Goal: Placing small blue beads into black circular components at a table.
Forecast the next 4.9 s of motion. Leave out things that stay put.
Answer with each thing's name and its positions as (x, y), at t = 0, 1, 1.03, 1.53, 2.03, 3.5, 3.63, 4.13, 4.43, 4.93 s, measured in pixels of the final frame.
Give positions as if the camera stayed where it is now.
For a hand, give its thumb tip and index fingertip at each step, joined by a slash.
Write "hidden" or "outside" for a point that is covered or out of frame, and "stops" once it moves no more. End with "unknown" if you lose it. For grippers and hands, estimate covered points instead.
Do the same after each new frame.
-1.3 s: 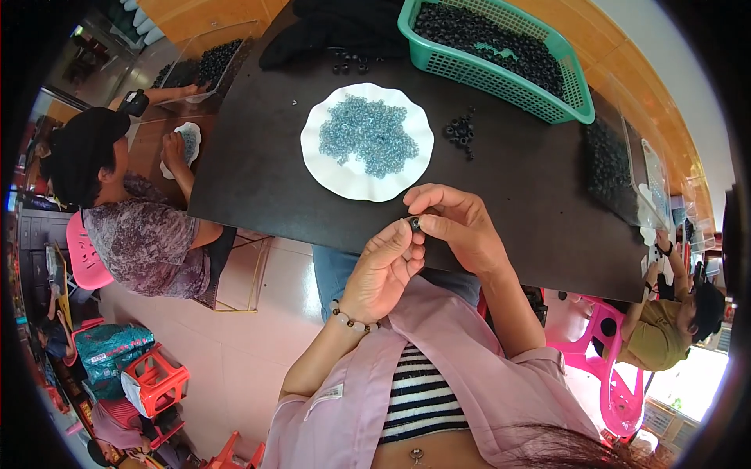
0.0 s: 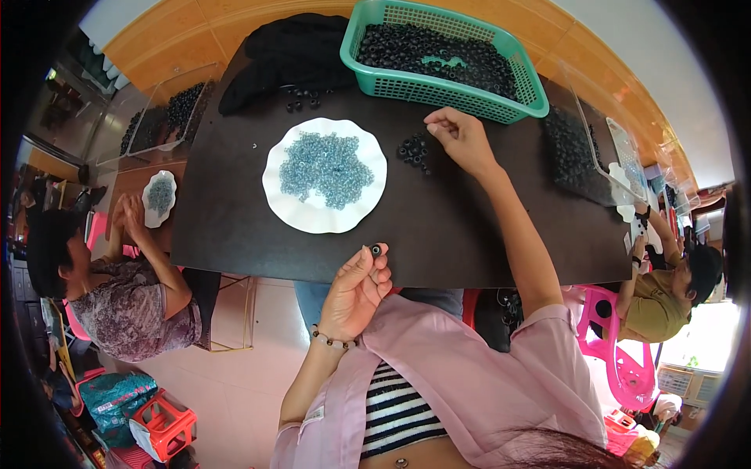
black round component with bead: (375, 250) (380, 252) (382, 252) (393, 259) (391, 264) (419, 345) (416, 327) (403, 267) (408, 272) (469, 249)
small black ring cap: hidden (429, 197) (428, 202) (405, 255) (399, 264) hidden hidden hidden hidden hidden
left hand: (362, 248)/(383, 248) (365, 250)/(386, 250) (367, 251)/(387, 251) (377, 259)/(396, 261) (376, 263)/(393, 262) (409, 346)/(419, 331) (414, 347)/(419, 337) (390, 269)/(401, 267) (395, 272)/(407, 272) (426, 287)/(444, 278)
right hand: (433, 128)/(429, 124) (436, 197)/(428, 191) (434, 203)/(427, 196) (411, 260)/(406, 248) (405, 267)/(402, 256) (420, 346)/(403, 332) (418, 340)/(403, 333) (420, 270)/(392, 246) (432, 285)/(402, 258) (469, 259)/(465, 244)

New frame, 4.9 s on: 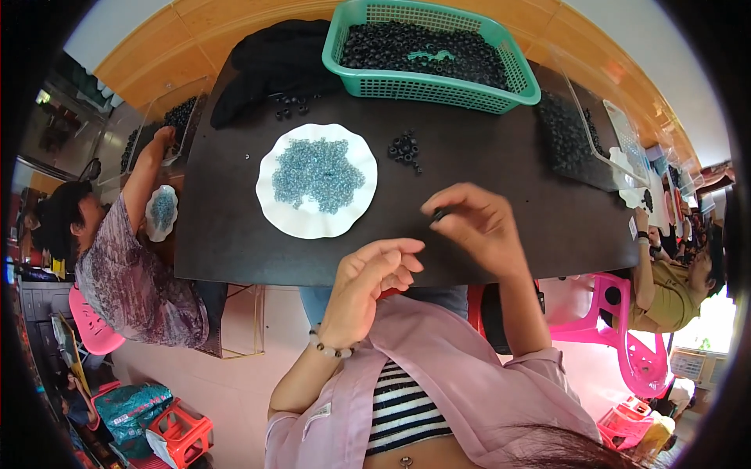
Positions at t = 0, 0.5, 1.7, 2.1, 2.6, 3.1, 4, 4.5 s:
black round component: hidden hidden (384, 187) (366, 214) (341, 221) (336, 230) (327, 244) (318, 236)
small black ring cap: hidden hidden hidden hidden (392, 186) (379, 196) hidden hidden
left hand: (393, 251)/(416, 246) outside (360, 225)/(379, 224) (356, 220)/(371, 214) (336, 225)/(349, 219) (332, 235)/(345, 225) (316, 248)/(331, 243) (309, 242)/(324, 234)
right hand: (441, 225)/(435, 210) (608, 107)/(612, 97) (391, 187)/(382, 177) (375, 216)/(367, 202) (394, 189)/(390, 185) (389, 196)/(381, 188) (313, 189)/(308, 185) (313, 182)/(313, 180)

